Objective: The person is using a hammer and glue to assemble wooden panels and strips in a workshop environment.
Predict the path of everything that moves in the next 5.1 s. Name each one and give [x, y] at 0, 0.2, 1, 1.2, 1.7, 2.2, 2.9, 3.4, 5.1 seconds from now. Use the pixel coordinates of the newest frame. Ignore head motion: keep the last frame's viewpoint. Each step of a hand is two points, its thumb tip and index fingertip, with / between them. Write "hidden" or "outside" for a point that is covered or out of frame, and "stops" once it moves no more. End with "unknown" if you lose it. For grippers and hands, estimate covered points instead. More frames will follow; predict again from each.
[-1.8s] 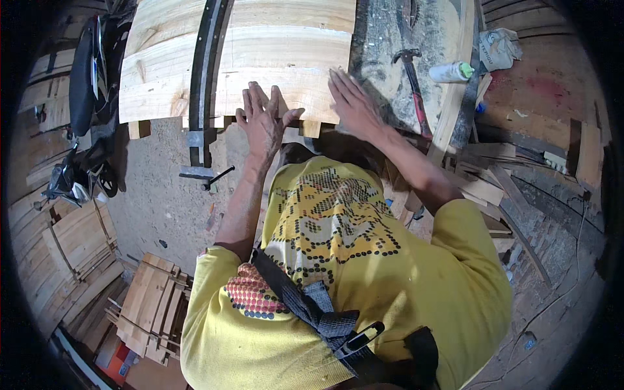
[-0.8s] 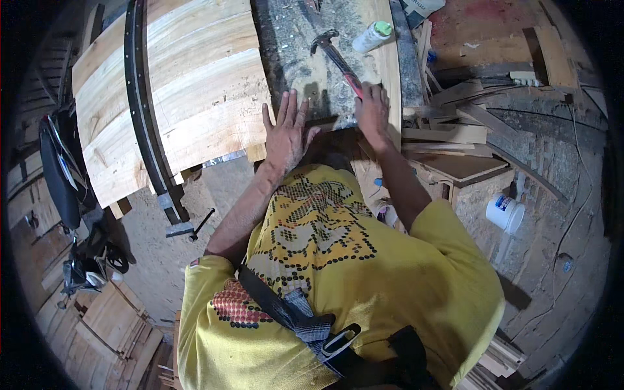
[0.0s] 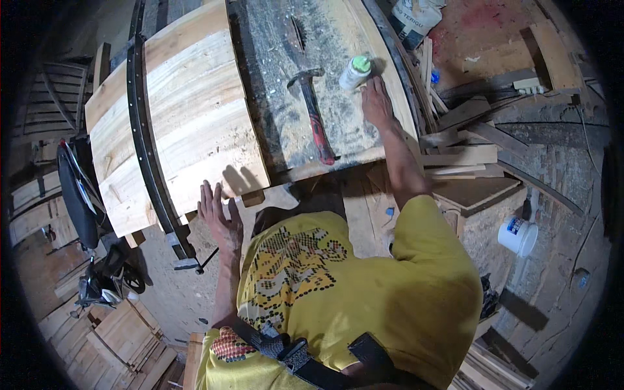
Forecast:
left hand: [230, 201]/[220, 182] [225, 209]/[213, 192] [240, 164]/[214, 152] [207, 187]/[182, 184] [219, 241]/[200, 235] [211, 243]/[193, 238] [212, 254]/[192, 250] [211, 192]/[188, 183] [343, 179]/[341, 177]
right hand: [363, 92]/[370, 75] [352, 64]/[356, 45] outside/[350, 1] outside/[308, 5] [209, 174]/[197, 150] [227, 104]/[231, 73] [206, 53]/[217, 30] [254, 150]/[233, 125] [460, 292]/[465, 291]

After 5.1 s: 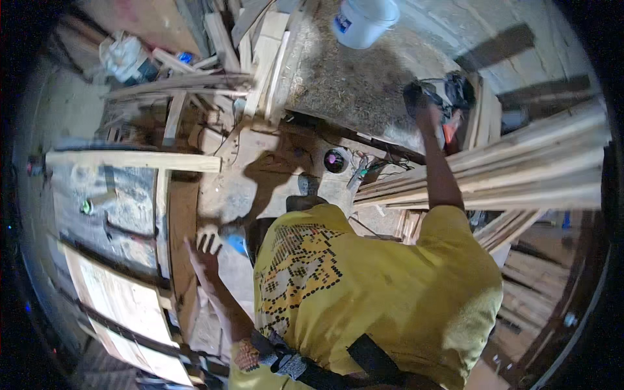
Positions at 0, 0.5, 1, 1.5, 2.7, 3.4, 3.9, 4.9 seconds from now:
claw hammer with red and black handle: [131, 234] [131, 234] [131, 234] [131, 234] [118, 257] [169, 285] [172, 302] [182, 293]
left hand: [186, 240]/[194, 232] [244, 219]/[238, 223] [239, 238]/[226, 238] [219, 258]/[209, 251] [131, 291]/[131, 288] [142, 292]/[143, 290] [144, 293]/[146, 292] [142, 298]/[144, 286]
right hand: [399, 109]/[401, 102] [394, 106]/[391, 99] [386, 87]/[379, 79] [262, 148]/[254, 143] [140, 238]/[136, 225] [179, 302]/[176, 285] [169, 311]/[169, 298] [180, 305]/[178, 300]

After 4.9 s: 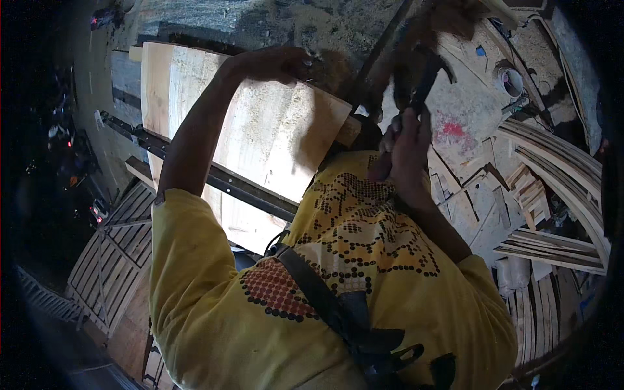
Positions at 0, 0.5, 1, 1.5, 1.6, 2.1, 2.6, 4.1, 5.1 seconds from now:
claw hammer with red and black handle: [417, 100] [347, 120] [387, 94] [380, 61] [351, 39] [341, 31] [341, 31] hidden hidden
white glue bottle with green cap: outside outside outside outside outside outside outside [192, 229] [185, 227]
left hand: [300, 82]/[312, 68] [301, 88]/[311, 65] [301, 86]/[306, 59] [302, 84]/[310, 55] [300, 77]/[301, 51] [302, 191]/[294, 184] [390, 248]/[390, 244] [282, 241]/[285, 238] [261, 233]/[264, 231]
right hand: [399, 113]/[390, 106] [365, 124]/[362, 128] [373, 112]/[370, 108] [381, 79]/[383, 61] [371, 64]/[367, 43] outside outside [196, 214]/[192, 205] [191, 215]/[189, 204]

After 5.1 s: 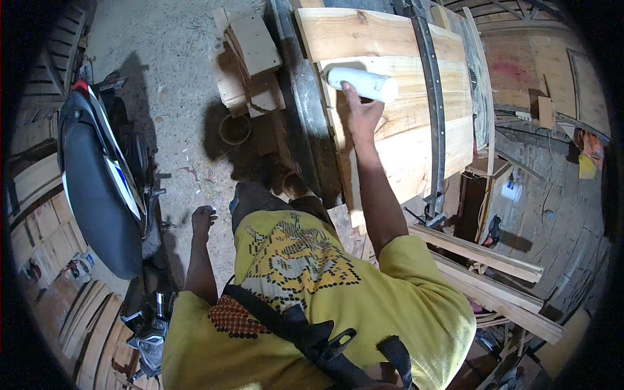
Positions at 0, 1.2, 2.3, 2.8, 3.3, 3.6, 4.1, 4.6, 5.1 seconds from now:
white glue bottle with green cap: [360, 84] [380, 46] [386, 82] [386, 78] [367, 64] [368, 58] [373, 58] [371, 74] [418, 193]
left hand: [209, 206]/[210, 206] [208, 204]/[209, 204] [205, 202]/[206, 202] [206, 206]/[206, 206] [208, 206]/[209, 206] [207, 207]/[208, 207] [208, 208]/[210, 209] [217, 193]/[219, 193] [335, 98]/[326, 70]
right hand: [347, 84]/[362, 78] [365, 50]/[374, 49] [372, 80]/[380, 77] [371, 77]/[380, 73] [353, 69]/[364, 67] [353, 66]/[364, 57] [358, 65]/[371, 55] [365, 74]/[371, 71] [431, 190]/[421, 181]

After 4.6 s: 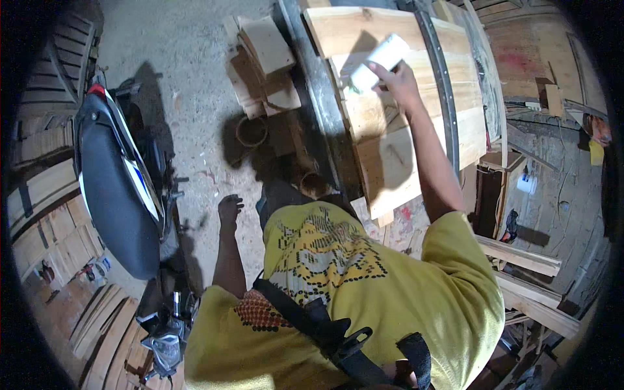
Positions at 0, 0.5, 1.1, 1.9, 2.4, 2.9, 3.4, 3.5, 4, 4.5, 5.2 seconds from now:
white glue bottle with green cap: [378, 64] [434, 180] [431, 245] [447, 263] [473, 252] [505, 202] [516, 205] stops
left hand: [235, 193]/[237, 193] [346, 91]/[335, 64] [390, 92]/[372, 70] [450, 152]/[445, 139] [435, 142]/[444, 129] [464, 165]/[460, 152] [443, 181]/[436, 176] [435, 179]/[428, 175] [439, 171]/[432, 167] [450, 191]/[444, 186] [411, 197]/[405, 199]
right hand: [372, 65]/[378, 62] [447, 177]/[436, 169] [441, 247]/[434, 238] [454, 264]/[448, 258] [477, 249]/[471, 248] [505, 202]/[511, 199] [514, 211]/[520, 210] [503, 221]/[508, 221] [382, 269]/[375, 276] [405, 279]/[401, 280] [344, 256]/[338, 258]

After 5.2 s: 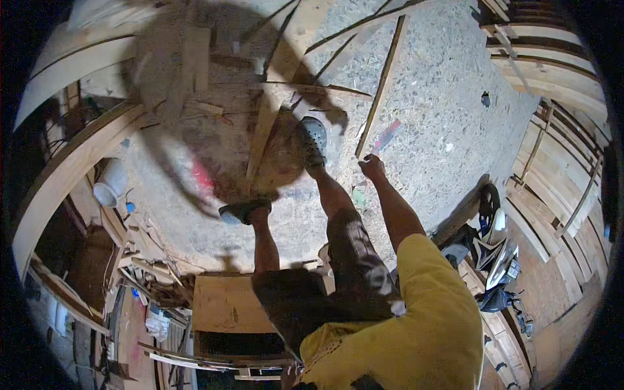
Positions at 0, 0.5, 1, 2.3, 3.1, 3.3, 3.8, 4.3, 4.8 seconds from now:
claw hammer with red and black handle: hidden hidden hidden [212, 366] [205, 378] [208, 379] [205, 387] [200, 388] outside
narrow wooden strip with nails: [382, 86] [399, 76] [401, 99] [235, 378] [219, 331] [219, 332] [221, 343] [229, 356] outside
left hand: [252, 285]/[261, 282] [251, 249]/[262, 250] [289, 347]/[295, 342] [237, 382]/[240, 373] [207, 345]/[209, 337] [208, 345]/[213, 339] [212, 357]/[215, 352] [217, 371]/[225, 363] outside
right hand: [357, 162]/[364, 158] [382, 122]/[387, 121] [402, 134]/[406, 121] [206, 359]/[204, 362] [198, 375]/[201, 376] [201, 376]/[206, 378] [192, 381]/[202, 386] [188, 382]/[197, 387] outside

